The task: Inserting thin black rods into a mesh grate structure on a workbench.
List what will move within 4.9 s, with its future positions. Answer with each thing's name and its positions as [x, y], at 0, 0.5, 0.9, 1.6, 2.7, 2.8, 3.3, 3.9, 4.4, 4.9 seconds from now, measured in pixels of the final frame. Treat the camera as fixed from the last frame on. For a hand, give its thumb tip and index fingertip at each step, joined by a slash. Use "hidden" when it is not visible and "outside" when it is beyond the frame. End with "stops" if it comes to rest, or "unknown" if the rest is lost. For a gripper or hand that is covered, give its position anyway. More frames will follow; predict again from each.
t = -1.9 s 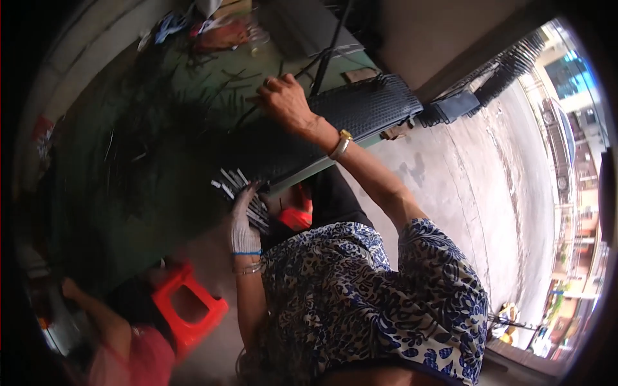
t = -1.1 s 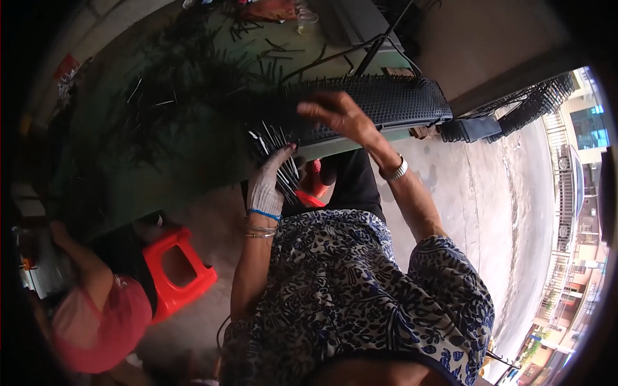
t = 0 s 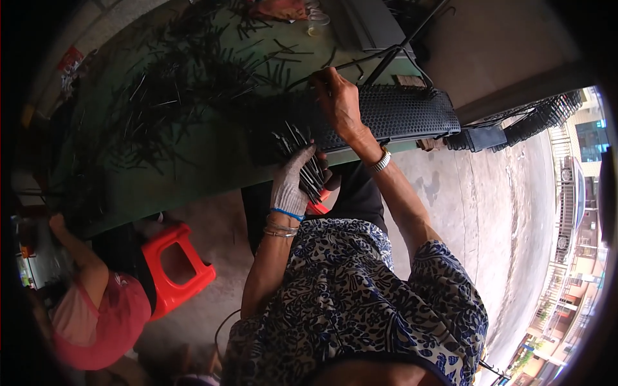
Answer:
right hand: [319, 79]/[320, 74] [306, 87]/[307, 81] [301, 87]/[299, 79] [313, 119]/[311, 121] [309, 99]/[314, 90] [306, 116]/[309, 109] [335, 88]/[335, 83] [320, 82]/[320, 76] [312, 129]/[312, 126] [323, 120]/[320, 120]

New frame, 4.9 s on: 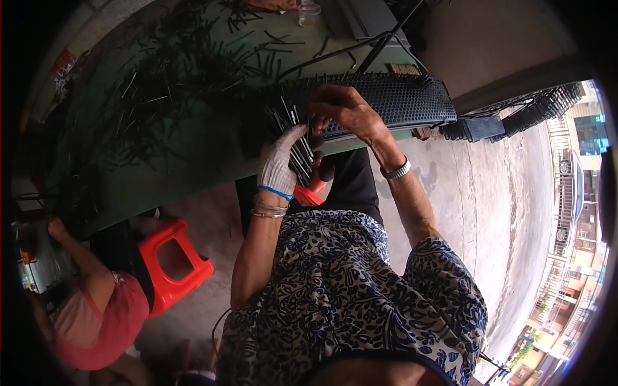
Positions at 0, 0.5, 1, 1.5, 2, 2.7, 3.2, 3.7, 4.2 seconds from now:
bundle of thin black rods: [294, 140] [297, 144] [298, 143] [300, 144] [301, 139] [302, 138] [304, 139] [310, 137] [310, 138]
left hand: [301, 125]/[309, 127] [305, 131]/[312, 134] [304, 129]/[310, 131] [307, 129]/[313, 133] [307, 125]/[312, 126] [309, 123]/[314, 123] [312, 123]/[317, 126] stops
right hand: [313, 109]/[311, 110] [331, 73]/[332, 70] [308, 74]/[309, 67] [315, 106]/[317, 110] [322, 76]/[323, 71] [343, 70]/[343, 65] [325, 86]/[328, 82] [348, 66]/[348, 63] [335, 81]/[335, 73]

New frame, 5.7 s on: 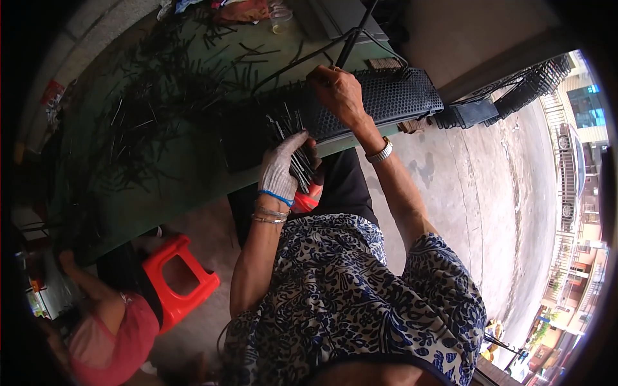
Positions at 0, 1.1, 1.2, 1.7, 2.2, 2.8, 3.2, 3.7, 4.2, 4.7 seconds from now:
bundle of thin black rods: [293, 147] [298, 147] [296, 146] [298, 144] [295, 145] [294, 146] [295, 147] [291, 143] [285, 134] [283, 130]
single thin black rod: hidden [313, 135] [314, 125] [313, 76] [311, 73] [310, 73] [309, 73] [315, 73] [310, 103] [309, 110]
left hand: [301, 130]/[305, 138] [307, 130]/[312, 128] [304, 130]/[307, 128] [302, 128]/[305, 125] [296, 129]/[301, 129] [296, 131]/[301, 130] [297, 131]/[302, 131] [294, 127]/[298, 130] [293, 122]/[295, 122] [290, 121]/[291, 121]
right hand: [311, 82]/[311, 76] [312, 112]/[309, 112] [319, 102]/[315, 102] [323, 68]/[323, 65] [320, 68]/[320, 64] [320, 66]/[318, 61] [318, 66]/[316, 61] [324, 64]/[322, 61] [321, 79]/[318, 78] [319, 87]/[318, 92]

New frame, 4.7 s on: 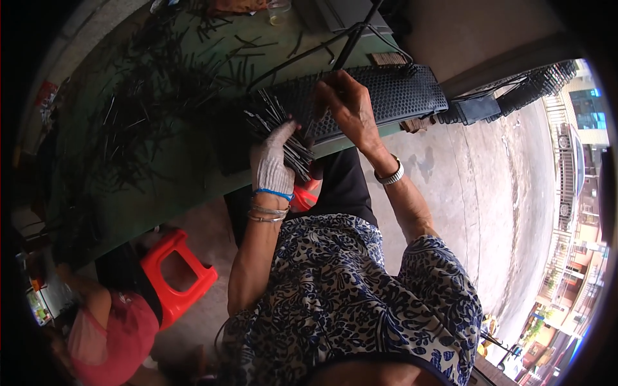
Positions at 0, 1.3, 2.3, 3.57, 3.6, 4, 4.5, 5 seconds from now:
bundle of thin black rods: [282, 130] [299, 153] [300, 151] [304, 148] stops
left hand: [290, 122]/[290, 121] [305, 136]/[309, 136] [307, 133]/[312, 139] [308, 129]/[312, 132] [309, 129]/[313, 134] [312, 131]/[317, 135] [313, 130]/[317, 132] [313, 137]/[317, 143]
right hand: [321, 86]/[320, 91] [318, 104]/[318, 106] [325, 71]/[326, 66] [328, 72]/[331, 68] [327, 73]/[330, 68] [320, 113]/[318, 106] [332, 99]/[328, 100] [342, 61]/[348, 61]

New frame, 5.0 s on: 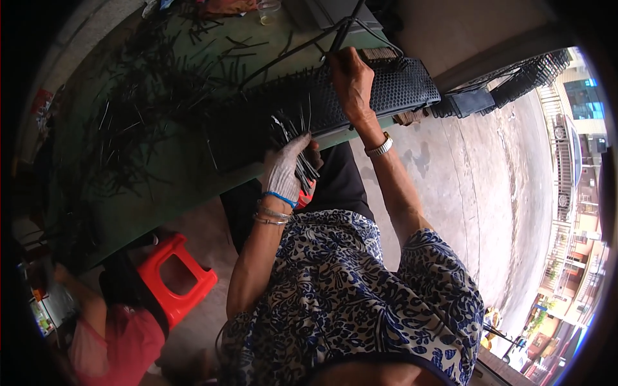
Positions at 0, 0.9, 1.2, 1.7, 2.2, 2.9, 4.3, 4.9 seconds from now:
bundle of thin black rods: [297, 147] [295, 148] [300, 147] [306, 144] [305, 145] [310, 144] [311, 131] [312, 135]
left hand: [304, 132]/[309, 139] [307, 132]/[310, 134] [311, 131]/[315, 133] [313, 126]/[318, 133] [314, 127]/[320, 130] [320, 127]/[323, 128] [320, 114]/[319, 115] [323, 114]/[323, 115]
right hand: [331, 57]/[337, 56] [321, 78]/[324, 76] [340, 74]/[338, 73] [330, 58]/[334, 55] [321, 66]/[324, 62] [327, 98]/[323, 95] [327, 65]/[329, 62] [324, 93]/[323, 93]

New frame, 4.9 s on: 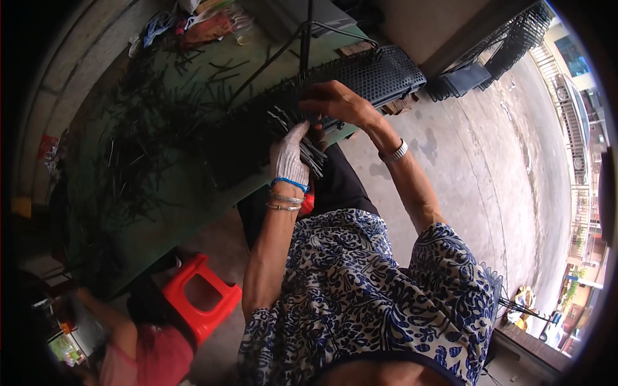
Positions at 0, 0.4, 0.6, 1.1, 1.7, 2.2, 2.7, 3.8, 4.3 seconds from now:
bundle of thin black rods: [300, 141] [299, 143] [307, 143] [311, 145] [309, 146] [306, 145] [310, 145] [316, 140] [320, 136]
left hand: [307, 119]/[307, 120] [300, 119]/[304, 119] [304, 120]/[309, 119] [308, 123]/[316, 119] [310, 119]/[317, 126] [313, 122]/[317, 124] [313, 119]/[319, 121] [323, 117]/[327, 124] [328, 114]/[333, 118]
right hand: [304, 99]/[304, 99] [323, 79]/[319, 80] [327, 59]/[324, 56] [318, 59]/[315, 57] [317, 68]/[313, 61] [312, 85]/[316, 78] [335, 81]/[334, 83] [325, 96]/[325, 97] [335, 58]/[336, 54]

